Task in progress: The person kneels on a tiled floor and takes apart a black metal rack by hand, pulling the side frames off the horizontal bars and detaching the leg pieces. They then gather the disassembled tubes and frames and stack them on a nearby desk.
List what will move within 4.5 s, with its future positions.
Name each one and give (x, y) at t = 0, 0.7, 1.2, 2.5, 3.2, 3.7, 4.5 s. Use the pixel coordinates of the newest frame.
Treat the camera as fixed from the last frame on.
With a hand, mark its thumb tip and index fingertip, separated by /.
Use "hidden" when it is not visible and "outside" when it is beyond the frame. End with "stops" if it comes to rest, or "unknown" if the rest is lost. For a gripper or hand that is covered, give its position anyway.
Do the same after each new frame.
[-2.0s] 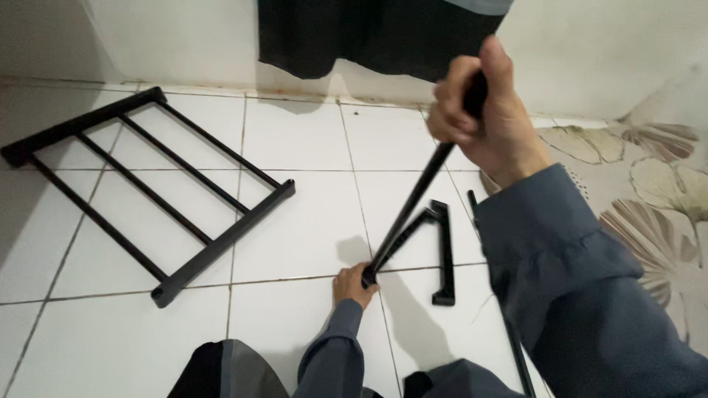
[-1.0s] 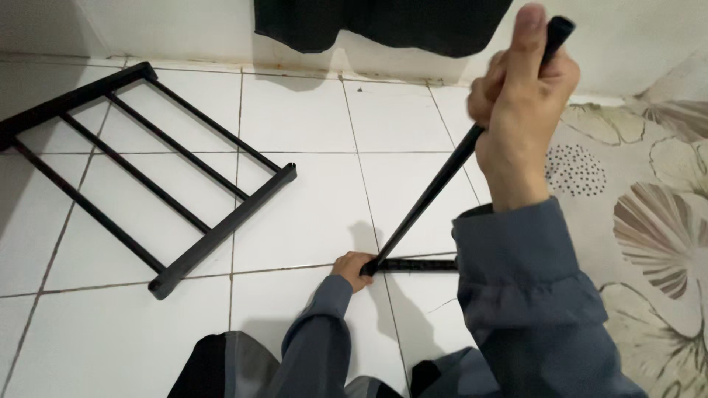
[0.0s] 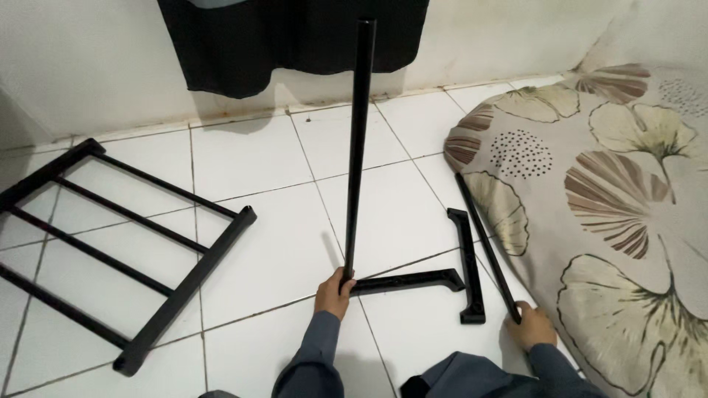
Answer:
black metal tube: (357, 155) (376, 176) (382, 194) (341, 190) stops
black metal tube: (489, 252) (509, 223) (501, 171) (486, 142) (463, 199) (462, 192) (431, 201)
black plastic side bracket: (400, 282) (400, 289) (393, 288) (400, 288) (407, 294) (398, 290) (384, 291)
left hand: (351, 279)/(347, 273) (353, 286)/(349, 279) (360, 298)/(347, 270) (396, 292)/(394, 280) (406, 288)/(398, 285) (400, 290)/(396, 280) (382, 292)/(380, 283)
right hand: (502, 317)/(513, 300) (511, 292)/(515, 274) (438, 251)/(449, 227) (414, 266)/(423, 241) (500, 99)/(492, 86) (525, 95)/(495, 44) (502, 0)/(478, 80)

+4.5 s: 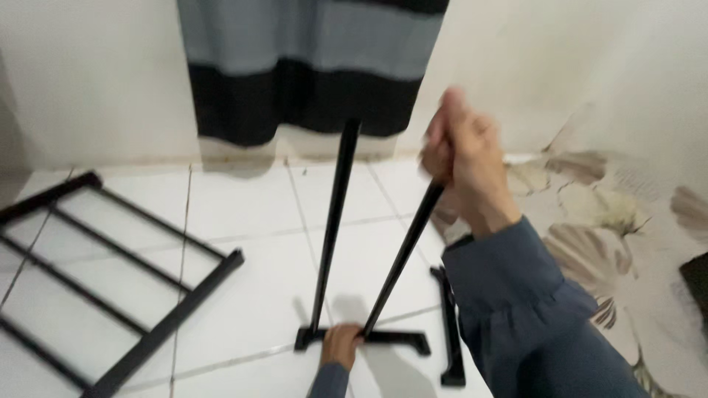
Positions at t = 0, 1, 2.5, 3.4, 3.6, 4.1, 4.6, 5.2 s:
black metal tube: (334, 223) (334, 223) (334, 223) (334, 223) (324, 204) (323, 190) (370, 118) (344, 147)
black metal tube: (412, 240) (424, 227) (392, 223) (421, 261) (421, 261) (421, 261) (413, 230) (419, 210)
black plastic side bracket: (365, 337) (357, 329) (368, 328) (368, 328) (392, 336) (381, 291) (371, 279) (368, 263)
left hand: (363, 338)/(362, 329) (352, 331)/(357, 320) (354, 303)/(363, 281) (224, 264)/(149, 147) (124, 272)/(58, 175) (367, 206)/(339, 133) (390, 121)/(381, 151) (399, 95)/(392, 120)
right hand: (465, 102)/(449, 152) (475, 138)/(446, 189) (425, 152)/(412, 177) (310, 116)/(324, 57) (353, 45)/(373, 64) (345, 104)/(344, 112) (422, 140)/(433, 152) (429, 136)/(448, 134)

